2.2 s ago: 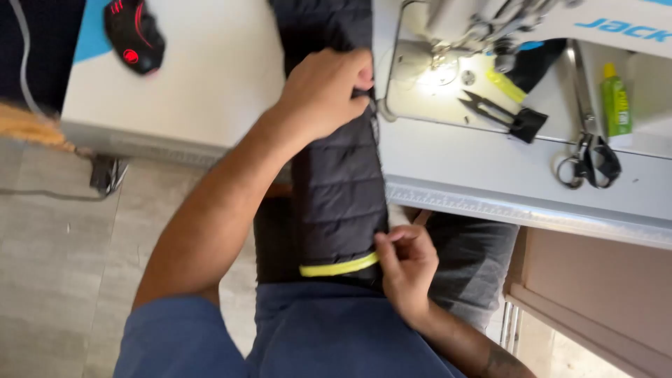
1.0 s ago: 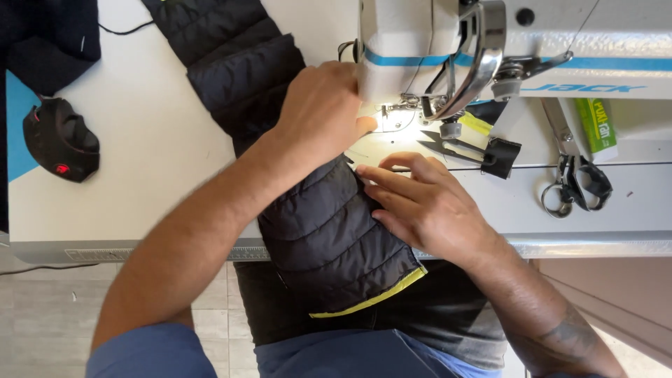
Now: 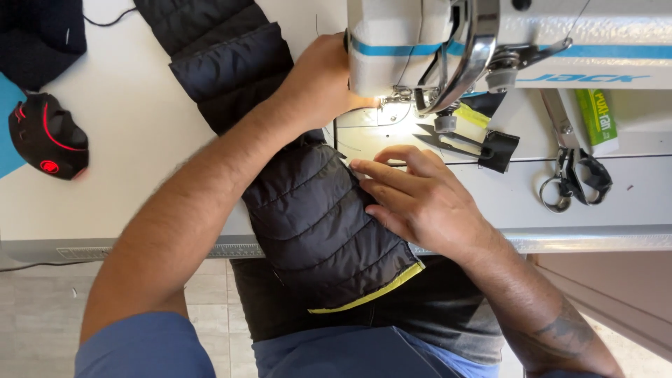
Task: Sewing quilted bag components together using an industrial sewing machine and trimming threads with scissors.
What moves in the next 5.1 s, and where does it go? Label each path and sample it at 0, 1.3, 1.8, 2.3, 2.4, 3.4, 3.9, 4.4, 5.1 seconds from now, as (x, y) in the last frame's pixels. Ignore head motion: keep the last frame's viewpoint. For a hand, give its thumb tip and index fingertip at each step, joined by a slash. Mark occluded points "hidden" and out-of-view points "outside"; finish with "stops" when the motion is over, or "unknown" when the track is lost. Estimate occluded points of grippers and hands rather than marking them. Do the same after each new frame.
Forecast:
black quilted panel with yellow trim and pocket: (247, 89) (279, 100) (240, 105) (203, 118) (200, 116) (263, 194) outside (373, 352) (338, 240)
left hand: (381, 101)/(360, 85) (272, 202)/(262, 106) (233, 193)/(155, 137) (159, 288)/(154, 232) (125, 301)/(144, 233) (191, 280)/(178, 235) outside/(55, 361) (245, 249)/(291, 247) (282, 255)/(319, 197)
right hand: (363, 208)/(362, 183) (355, 222)/(356, 199) (315, 218)/(291, 174) (278, 178)/(248, 150) (273, 181)/(244, 152) (263, 155)/(278, 98) (347, 354)/(331, 326) (514, 371)/(513, 355) (378, 267)/(356, 216)

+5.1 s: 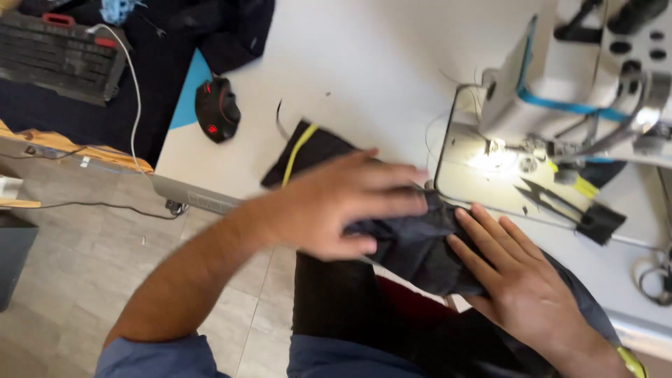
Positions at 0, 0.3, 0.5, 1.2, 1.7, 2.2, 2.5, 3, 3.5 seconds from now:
black quilted panel with yellow trim and pocket: (430, 252) (429, 233) (434, 230) (430, 238) stops
dark navy fabric strip: (229, 29) (229, 29) outside (369, 13) (533, 49) (507, 50) (436, 51) (283, 16) (305, 24)
left hand: (378, 249)/(434, 206) (268, 19)/outside (256, 4)/outside outside (517, 35)/(531, 27) (484, 53)/(498, 53) (411, 32)/(414, 22) outside (397, 130)/(398, 89)
right hand: (456, 292)/(450, 237) (457, 278)/(454, 228) (451, 278)/(453, 224) (452, 282)/(452, 228) (463, 281)/(455, 230) (466, 280)/(457, 226) (464, 285)/(454, 228) (458, 287)/(452, 233) (450, 280)/(456, 226)

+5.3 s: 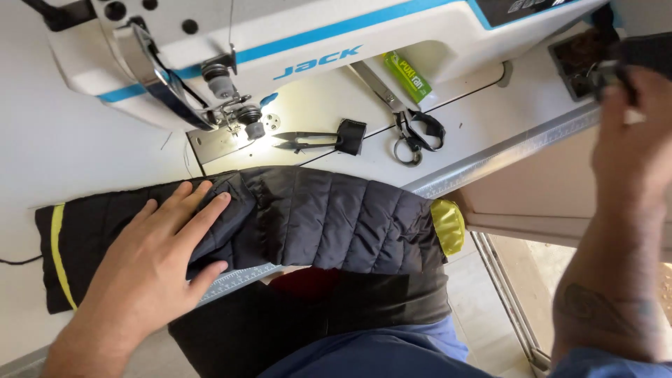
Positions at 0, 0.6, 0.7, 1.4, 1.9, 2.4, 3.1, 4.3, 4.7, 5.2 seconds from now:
black quilted panel with yellow trim and pocket: (268, 220) (275, 221) (267, 220) (269, 218) (259, 221) (245, 210) (242, 200) (246, 190) (249, 181) (248, 174)
small black fabric piece with yellow edge: (640, 61) (486, 91) stops
left hand: (219, 266)/(223, 196) (220, 263)/(218, 196) (220, 260)/(219, 195) (213, 263)/(210, 200) (207, 264)/(205, 199) (180, 234)/(199, 197) (199, 236)/(209, 192) (218, 159)/(216, 148) (218, 146)/(208, 146) (217, 142)/(213, 136)
right hand: (583, 89)/(599, 69) (464, 111)/(455, 108) (518, 89)/(528, 72) (509, 116)/(511, 105) (326, 284)/(328, 220) (324, 180)/(314, 179) (276, 218)/(260, 205) (267, 201)/(243, 159) (271, 191)/(242, 146) (271, 188)/(241, 144)

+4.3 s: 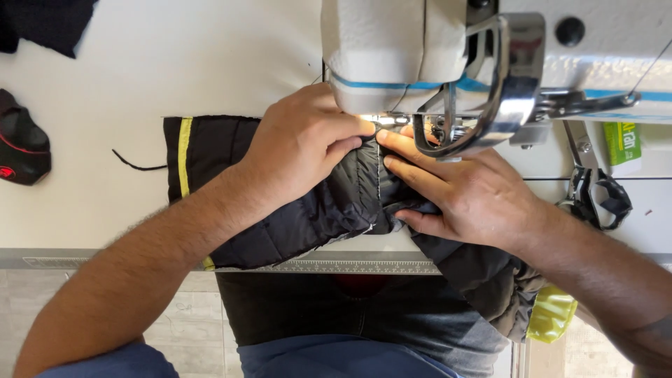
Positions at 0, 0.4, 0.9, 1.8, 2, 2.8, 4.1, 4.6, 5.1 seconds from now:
black quilted panel with yellow trim and pocket: (378, 189) (384, 179) (384, 171) (391, 172) (390, 171) (383, 178) (403, 170) (404, 175) (396, 176)
left hand: (360, 140)/(367, 130) (366, 126)/(359, 124) (366, 120)/(366, 112) (366, 121)/(364, 112) (362, 119)/(365, 112) (362, 131)/(369, 116) (358, 133)/(368, 117) (359, 133)/(370, 113) (371, 207)/(367, 199)
right hand: (395, 211)/(392, 156) (402, 202)/(396, 140) (403, 198)/(395, 137) (406, 201)/(402, 127) (405, 201)/(402, 126) (397, 205)/(393, 140) (447, 143)/(459, 120) (472, 130)/(472, 132) (405, 232)/(413, 239)

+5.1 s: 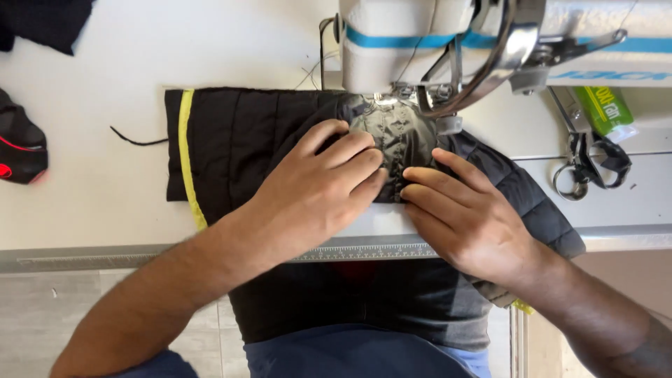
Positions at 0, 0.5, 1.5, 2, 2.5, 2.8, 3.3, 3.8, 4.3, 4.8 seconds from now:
left hand: (374, 184)/(369, 176) (372, 174)/(355, 191) (370, 183)/(358, 192) (371, 181)/(363, 186) (367, 179)/(362, 180) (364, 178)/(360, 179) (366, 179)/(362, 181) (373, 152)/(362, 129) (337, 152)/(370, 134) (332, 147)/(369, 135)
right hand: (408, 206)/(415, 213) (412, 202)/(419, 212) (435, 144)/(474, 141) (484, 111)/(488, 140) (481, 82)/(483, 105) (477, 86)/(479, 100) (472, 92)/(477, 106) (407, 196)/(413, 162) (406, 212)/(404, 203) (530, 229)/(529, 214)

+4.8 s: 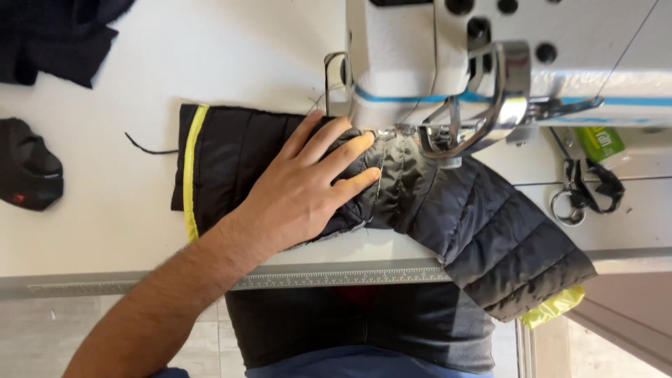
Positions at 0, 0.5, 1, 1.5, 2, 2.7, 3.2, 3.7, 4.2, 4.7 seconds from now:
black quilted panel with yellow trim and pocket: (410, 189) (417, 189) (410, 184) (413, 200) (421, 200) (474, 192) (418, 187) (384, 189) (376, 169) (419, 188)
left hand: (340, 181)/(375, 170) (336, 180)/(373, 169) (334, 178)/(370, 168) (342, 191)/(378, 177) (344, 193)/(382, 183) (347, 195)/(380, 186) (346, 187)/(373, 176) (335, 179)/(363, 173) (380, 238)/(384, 209) (383, 216)/(393, 190)
right hand: (533, 262)/(531, 248) (485, 142)/(497, 133) (430, 109)/(446, 109) outside (546, 317)/(562, 285) outside (430, 201)/(438, 183) (389, 202)/(389, 174) (388, 204)/(389, 180) (393, 208)/(392, 180)

